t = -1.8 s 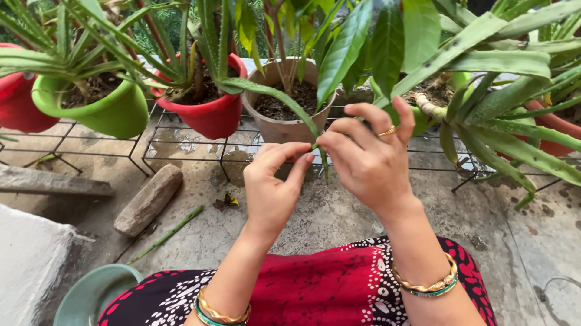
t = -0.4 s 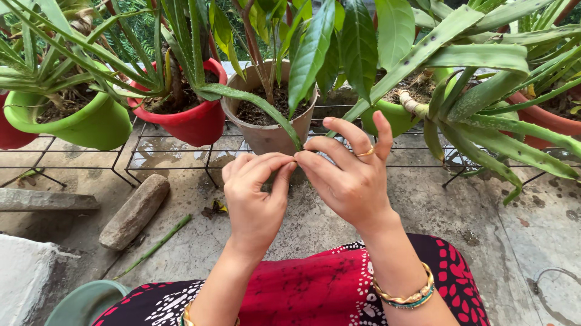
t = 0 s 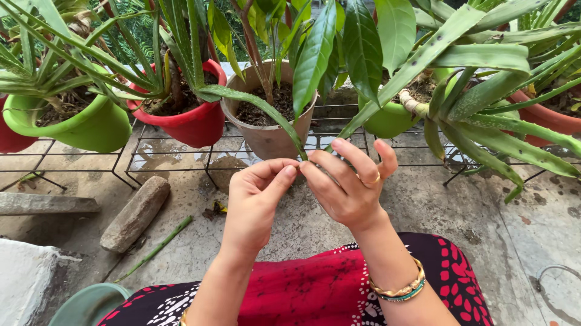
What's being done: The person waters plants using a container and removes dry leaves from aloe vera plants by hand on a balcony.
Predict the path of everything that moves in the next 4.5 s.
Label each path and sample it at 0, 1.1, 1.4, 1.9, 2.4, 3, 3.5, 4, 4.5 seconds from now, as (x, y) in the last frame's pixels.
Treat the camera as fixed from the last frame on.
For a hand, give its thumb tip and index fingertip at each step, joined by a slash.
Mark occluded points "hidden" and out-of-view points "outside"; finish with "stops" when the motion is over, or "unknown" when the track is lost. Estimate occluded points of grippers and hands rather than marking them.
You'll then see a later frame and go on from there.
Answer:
left hand: (292, 169)/(299, 162) (294, 168)/(294, 164) (293, 170)/(298, 167) (293, 170)/(302, 169) (173, 209)/(175, 208) (198, 202)/(196, 200) (260, 213)/(267, 211) (309, 172)/(314, 163) (307, 165)/(311, 158)
right hand: (305, 162)/(303, 162) (307, 164)/(305, 163) (305, 165)/(301, 165) (315, 163)/(308, 166) (318, 162)/(322, 160) (324, 158)/(327, 158) (317, 169)/(316, 168) (310, 162)/(309, 158) (351, 144)/(362, 141)

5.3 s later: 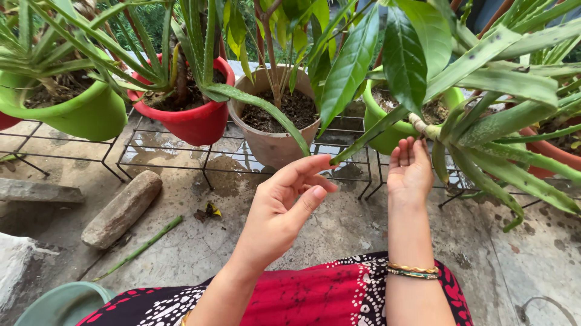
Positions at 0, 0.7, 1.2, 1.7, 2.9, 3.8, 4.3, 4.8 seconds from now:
left hand: (324, 192)/(328, 159) outside outside outside (415, 136)/(411, 134) (416, 141)/(410, 146) (413, 139)/(414, 143) (420, 140)/(416, 140)
right hand: (420, 142)/(419, 139) (386, 156)/(390, 153) (397, 151)/(401, 147) (410, 148)/(407, 147) (411, 146)/(408, 134) (416, 144)/(419, 136) (421, 141)/(422, 135) (419, 142)/(409, 135)

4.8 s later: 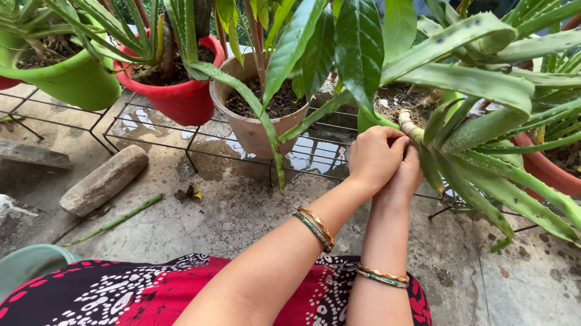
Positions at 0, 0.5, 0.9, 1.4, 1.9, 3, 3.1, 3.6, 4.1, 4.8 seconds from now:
small dry aloe leaf scrap: hidden hidden hidden hidden hidden hidden hidden (390, 145) (300, 191) (150, 212)
left hand: (407, 137)/(404, 137) (404, 138)/(402, 134) (406, 144)/(403, 139) (394, 139)/(396, 134) (412, 137)/(408, 134) (407, 135)/(405, 133) (408, 136)/(406, 134) (388, 143)/(390, 143) (297, 189)/(299, 190) (145, 209)/(146, 211)
right hand: (410, 141)/(401, 132) (407, 142)/(400, 135) (413, 156)/(414, 154) (425, 148)/(430, 150) (424, 145)/(492, 149) (426, 140)/(495, 148) (426, 140)/(495, 147) (432, 141)/(496, 148) (428, 153)/(470, 151) (348, 162)/(358, 160)

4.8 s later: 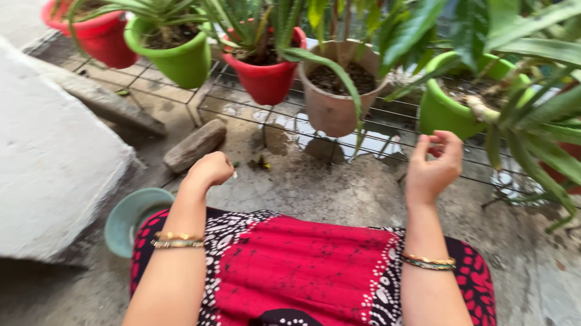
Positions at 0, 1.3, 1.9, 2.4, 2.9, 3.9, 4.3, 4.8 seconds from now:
left hand: (232, 170)/(231, 173) (246, 166)/(243, 172) (254, 153)/(249, 158) (301, 147)/(297, 146) (396, 171)/(395, 169) (487, 119)/(483, 117) (482, 118)/(476, 121) (480, 118)/(476, 121)
right hand: (425, 136)/(436, 134) (414, 133)/(424, 130) (420, 133)/(428, 131) (476, 134)/(481, 132) (476, 131)/(474, 130) (491, 131)/(479, 120) (488, 126)/(484, 117) (487, 126)/(489, 119)

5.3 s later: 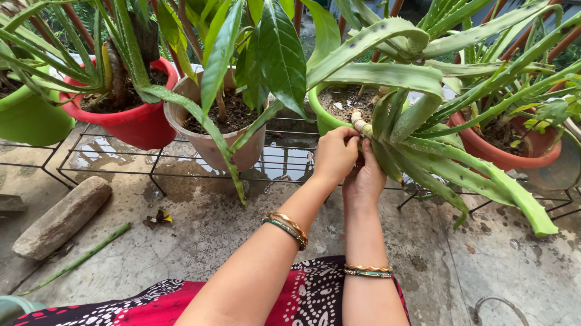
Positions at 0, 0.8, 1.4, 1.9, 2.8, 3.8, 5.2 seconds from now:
left hand: (355, 137)/(355, 134) (357, 131)/(357, 129) (355, 124)/(363, 107) (368, 128)/(365, 115) (357, 129)/(367, 118) (358, 127)/(363, 117) (355, 128)/(360, 119)
right hand: (366, 142)/(370, 137) (370, 131)/(383, 125) (373, 122)/(382, 119) (374, 135)/(381, 128) (362, 135)/(367, 135) (361, 134)/(366, 138) (364, 138)/(365, 139)

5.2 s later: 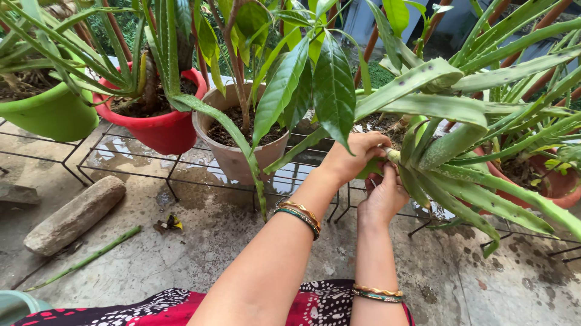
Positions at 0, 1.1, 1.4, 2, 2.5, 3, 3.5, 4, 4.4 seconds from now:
green pot with long-stemmed aloe vera: (381, 129) (381, 129) (381, 129) (381, 129) (381, 129) (378, 139) (380, 142) (376, 142) (375, 152)
left hand: (382, 152)/(388, 143) (381, 155)/(387, 146) (381, 155)/(386, 145) (381, 155)/(387, 147) (378, 159)/(384, 145) (349, 208)/(365, 176) (349, 163)/(354, 153) (343, 157)/(345, 159) (355, 155)/(354, 155)
right hand: (389, 161)/(390, 162) (390, 159)/(393, 160) (390, 160)/(390, 162) (387, 163)/(385, 162) (343, 172)/(349, 169) (372, 188)/(366, 172) (367, 166)/(405, 161) (392, 166)/(395, 162) (390, 167)/(404, 156)

